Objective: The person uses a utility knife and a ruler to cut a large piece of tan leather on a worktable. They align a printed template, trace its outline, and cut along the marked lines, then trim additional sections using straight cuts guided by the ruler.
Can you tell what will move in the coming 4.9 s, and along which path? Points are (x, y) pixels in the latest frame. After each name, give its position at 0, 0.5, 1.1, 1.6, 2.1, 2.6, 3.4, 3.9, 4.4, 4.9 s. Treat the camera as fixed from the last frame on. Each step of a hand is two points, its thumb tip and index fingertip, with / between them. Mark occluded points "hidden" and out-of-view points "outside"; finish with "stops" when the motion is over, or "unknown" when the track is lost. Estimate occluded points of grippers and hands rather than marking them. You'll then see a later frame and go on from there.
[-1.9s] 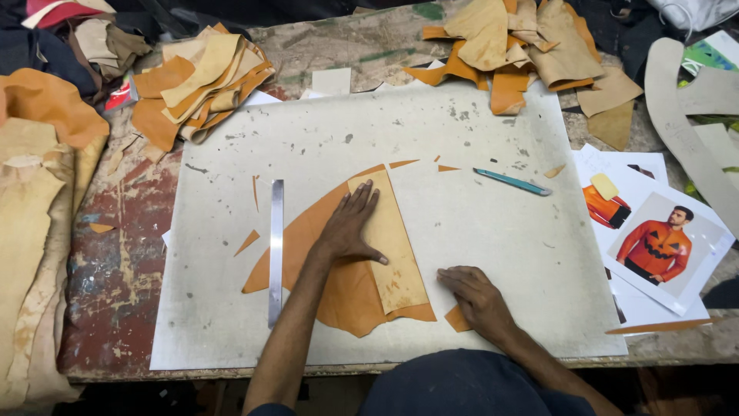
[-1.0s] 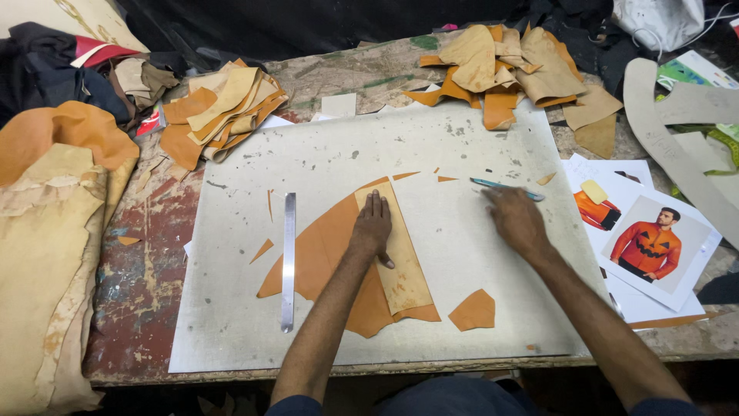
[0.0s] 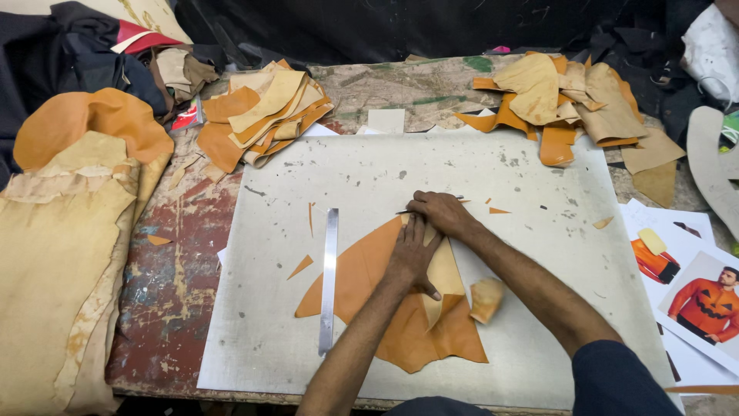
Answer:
teal utility knife: (432, 206) (506, 202) (460, 275) (449, 275) (587, 361) (465, 354) (555, 343) (412, 232) (426, 297) (504, 357)
left hand: (435, 301)/(439, 225) (432, 303)/(439, 228) (431, 301)/(436, 224) (438, 307)/(441, 225) (447, 291)/(466, 245) (452, 341)/(466, 305) (445, 315)/(468, 288) (431, 209)/(441, 221) (421, 215)/(431, 217) (439, 229)/(431, 206)
right hand: (423, 211)/(412, 206) (492, 214)/(482, 204) (450, 283)/(459, 262) (443, 287)/(452, 273) (563, 364)/(577, 349) (465, 352)/(458, 348) (531, 338)/(527, 325) (405, 232)/(406, 218) (422, 301)/(423, 285) (504, 373)/(506, 354)

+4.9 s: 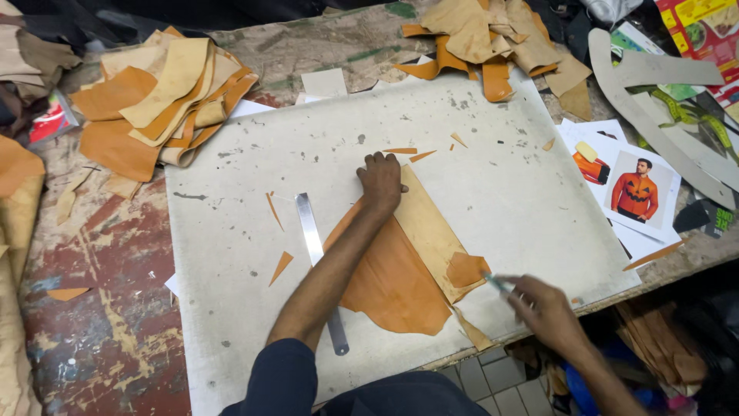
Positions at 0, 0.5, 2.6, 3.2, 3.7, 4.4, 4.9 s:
teal utility knife: (499, 285) (524, 225) (597, 278) (610, 219) outside (722, 182) (620, 229)
steel ruler: (320, 269) (320, 269) (360, 227) (604, 189) outside (683, 129) (683, 129)
large orange leather piece: (385, 275) (385, 275) (385, 275) (385, 275) (385, 275) (510, 196) (479, 217)
tan leather template strip: (431, 233) (419, 144) hidden hidden hidden hidden (134, 94)
left hand: (401, 188)/(388, 167) (382, 105)/(368, 76) (367, 257)/(353, 249) (528, 216)/(519, 196) (431, 236)/(411, 232) (518, 176)/(498, 162) (450, 230)/(426, 183)
right hand: (507, 299)/(502, 282) (521, 238)/(523, 232) (592, 283)/(587, 280) (602, 229)/(598, 225) (721, 132)/(720, 125) (723, 178)/(698, 174) (630, 233)/(616, 237)

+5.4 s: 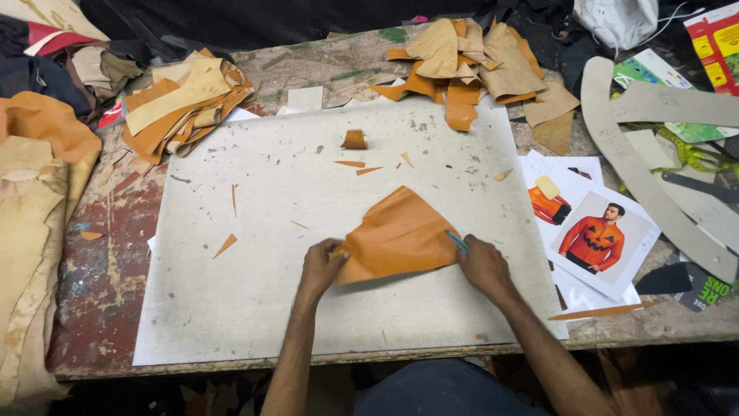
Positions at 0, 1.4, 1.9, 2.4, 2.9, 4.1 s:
teal utility knife: (458, 243) (445, 271) (336, 285) (328, 267) hidden (389, 251)
left hand: (348, 253)/(345, 243) (322, 276)/(323, 253) (320, 259)/(342, 249) (341, 257)/(354, 241) (344, 257)/(346, 242) (336, 267)/(346, 245)
right hand: (457, 246)/(466, 245) (433, 268)/(422, 260) (336, 288)/(337, 277) (328, 272)/(332, 261) (329, 284)/(332, 272) (371, 265)/(364, 255)

